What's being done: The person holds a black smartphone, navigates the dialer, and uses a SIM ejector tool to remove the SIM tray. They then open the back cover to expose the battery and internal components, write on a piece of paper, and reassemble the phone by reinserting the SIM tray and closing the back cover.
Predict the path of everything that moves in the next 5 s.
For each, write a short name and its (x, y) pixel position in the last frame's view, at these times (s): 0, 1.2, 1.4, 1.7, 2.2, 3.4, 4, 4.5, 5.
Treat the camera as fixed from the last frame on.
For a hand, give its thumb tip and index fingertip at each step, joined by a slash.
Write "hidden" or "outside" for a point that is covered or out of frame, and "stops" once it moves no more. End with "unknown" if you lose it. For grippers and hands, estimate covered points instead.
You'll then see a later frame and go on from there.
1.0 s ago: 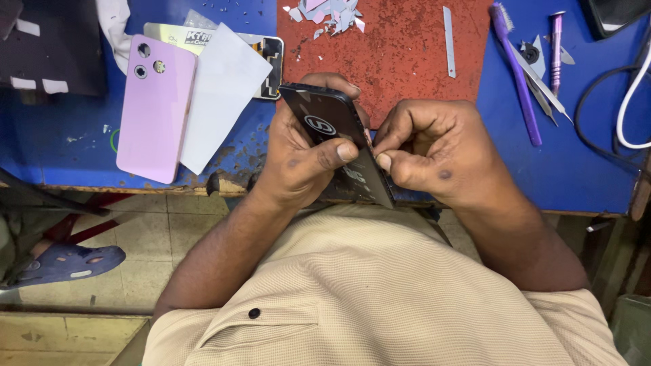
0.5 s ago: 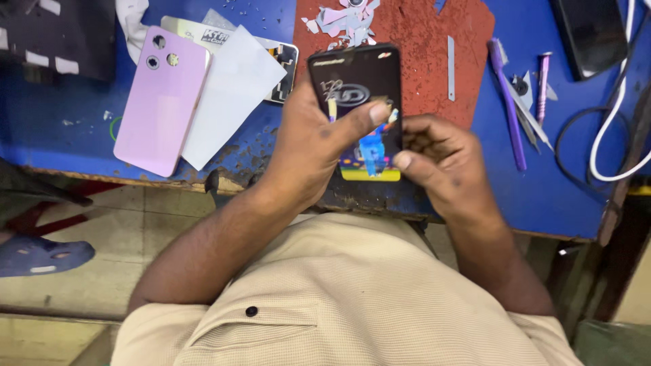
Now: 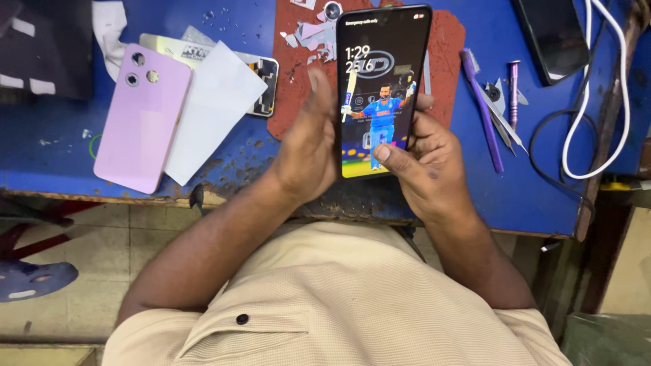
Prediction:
black smartphone: (382, 91) (392, 17) (379, 30) (394, 41) (400, 46) (377, 41) (369, 34) stops
left hand: (309, 68)/(395, 73) outside outside/(406, 5) outside/(413, 23) outside/(417, 29) (316, 1)/(381, 5) outside/(377, 13) outside/(386, 8) outside/(385, 9)
right hand: (378, 151)/(378, 121) (402, 98)/(422, 35) (382, 130)/(376, 89) (418, 100)/(441, 41) (419, 95)/(440, 35) (364, 116)/(366, 65) (363, 114)/(364, 64) (379, 105)/(380, 60) (386, 104)/(381, 70)

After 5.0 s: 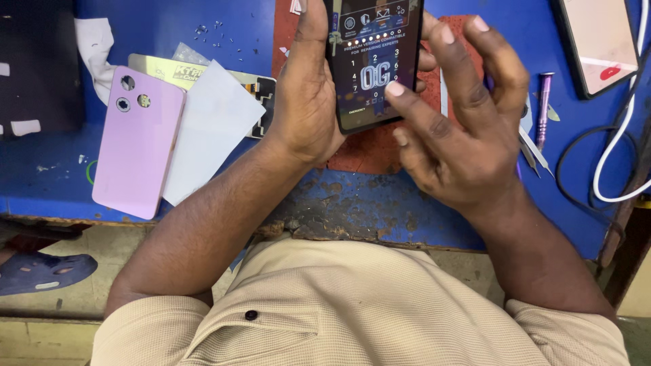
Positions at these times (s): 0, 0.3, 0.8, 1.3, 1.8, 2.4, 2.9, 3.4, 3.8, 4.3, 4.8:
black smartphone: (374, 47) (371, 45) (373, 40) (379, 36) (403, 47) (389, 48) (410, 66) (399, 65) (398, 66) (421, 80) (394, 66)
left hand: (304, 3)/(399, 21) outside/(399, 15) outside/(396, 11) outside/(402, 11) (332, 10)/(416, 32) (314, 7)/(413, 23) (348, 27)/(420, 42) (341, 13)/(416, 37) (353, 16)/(420, 41) (380, 22)/(435, 66) (343, 11)/(418, 44)
right hand: (396, 125)/(392, 90) (435, 111)/(408, 87) (426, 119)/(396, 100) (426, 119)/(396, 103) (428, 108)/(433, 58) (417, 115)/(417, 73) (416, 109)/(434, 57) (414, 127)/(404, 88) (387, 146)/(375, 117) (430, 112)/(429, 67) (421, 138)/(412, 110)

